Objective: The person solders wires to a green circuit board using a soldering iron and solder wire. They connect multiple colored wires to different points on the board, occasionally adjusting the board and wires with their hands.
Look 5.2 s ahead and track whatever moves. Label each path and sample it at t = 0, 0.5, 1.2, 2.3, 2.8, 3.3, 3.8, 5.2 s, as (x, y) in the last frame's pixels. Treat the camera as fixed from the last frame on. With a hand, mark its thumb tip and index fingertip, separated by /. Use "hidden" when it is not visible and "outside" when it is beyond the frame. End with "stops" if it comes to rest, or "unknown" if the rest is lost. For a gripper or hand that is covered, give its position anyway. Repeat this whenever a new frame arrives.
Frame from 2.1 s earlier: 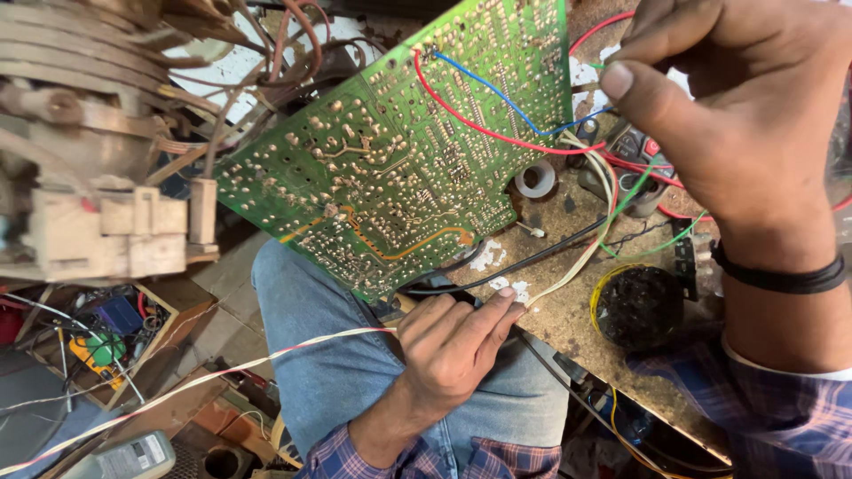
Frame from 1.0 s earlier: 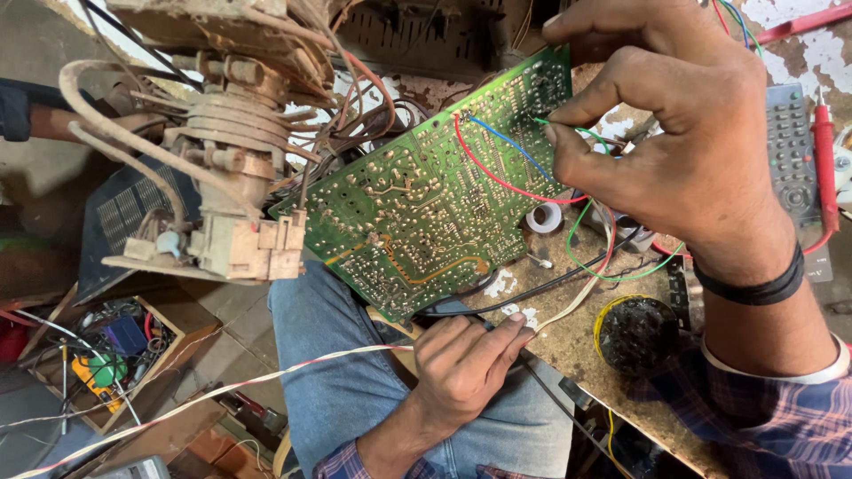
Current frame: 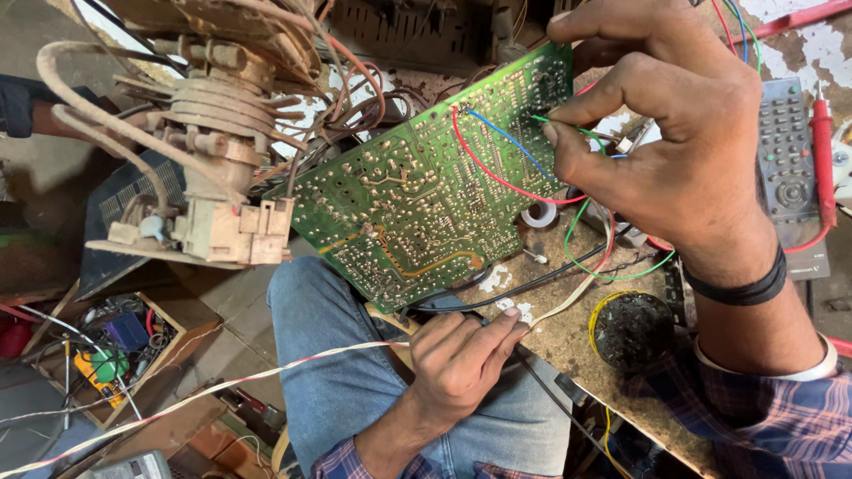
right hand: (566, 125)/(580, 122) (570, 120)/(580, 118) (576, 119)/(585, 114) (584, 127)/(588, 118) (585, 125)/(585, 118) (585, 129)/(587, 118) (575, 127)/(581, 117) (540, 114)/(548, 102)

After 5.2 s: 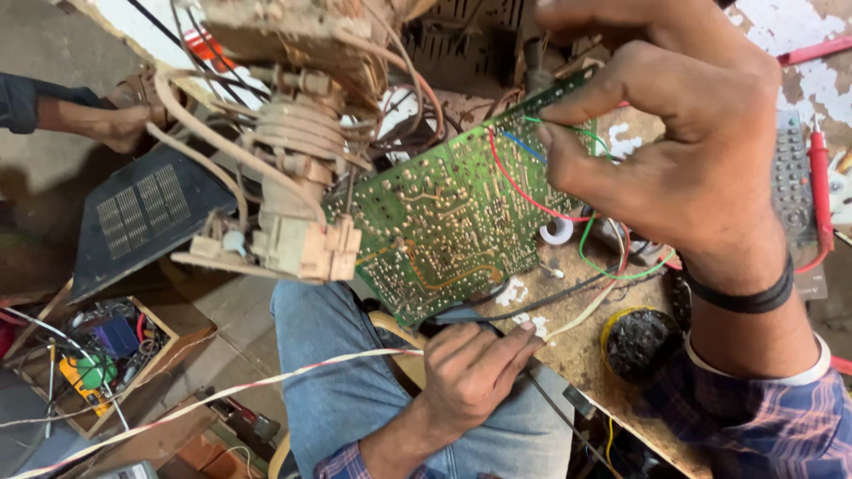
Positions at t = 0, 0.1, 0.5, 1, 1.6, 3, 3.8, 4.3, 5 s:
green circuit board: (455, 213) (455, 213) (457, 202) (457, 206) (454, 200) (459, 187) (459, 187) (459, 187) (465, 192)
green wire: (588, 229) (594, 228) (597, 226) (593, 227) (593, 223) (614, 216) (620, 214) (622, 203) (611, 205)
right hand: (566, 130)/(576, 120) (565, 124)/(579, 117) (557, 131)/(571, 123) (547, 137)/(565, 131) (553, 131)/(565, 128) (559, 146)/(575, 122) (577, 127)/(585, 103) (586, 103)/(600, 90) (586, 79)/(577, 89)

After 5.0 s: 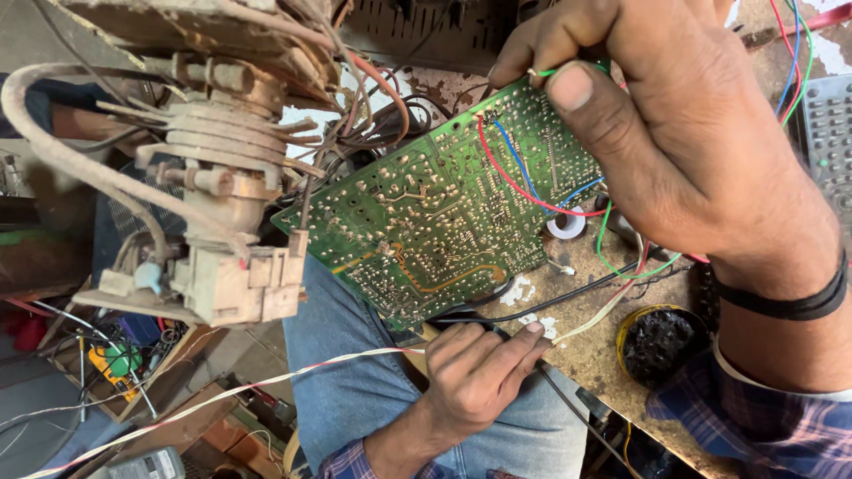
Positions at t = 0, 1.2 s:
green wire: (606, 217) (619, 202)
right hand: (575, 76)/(565, 87) (575, 97)/(566, 89)

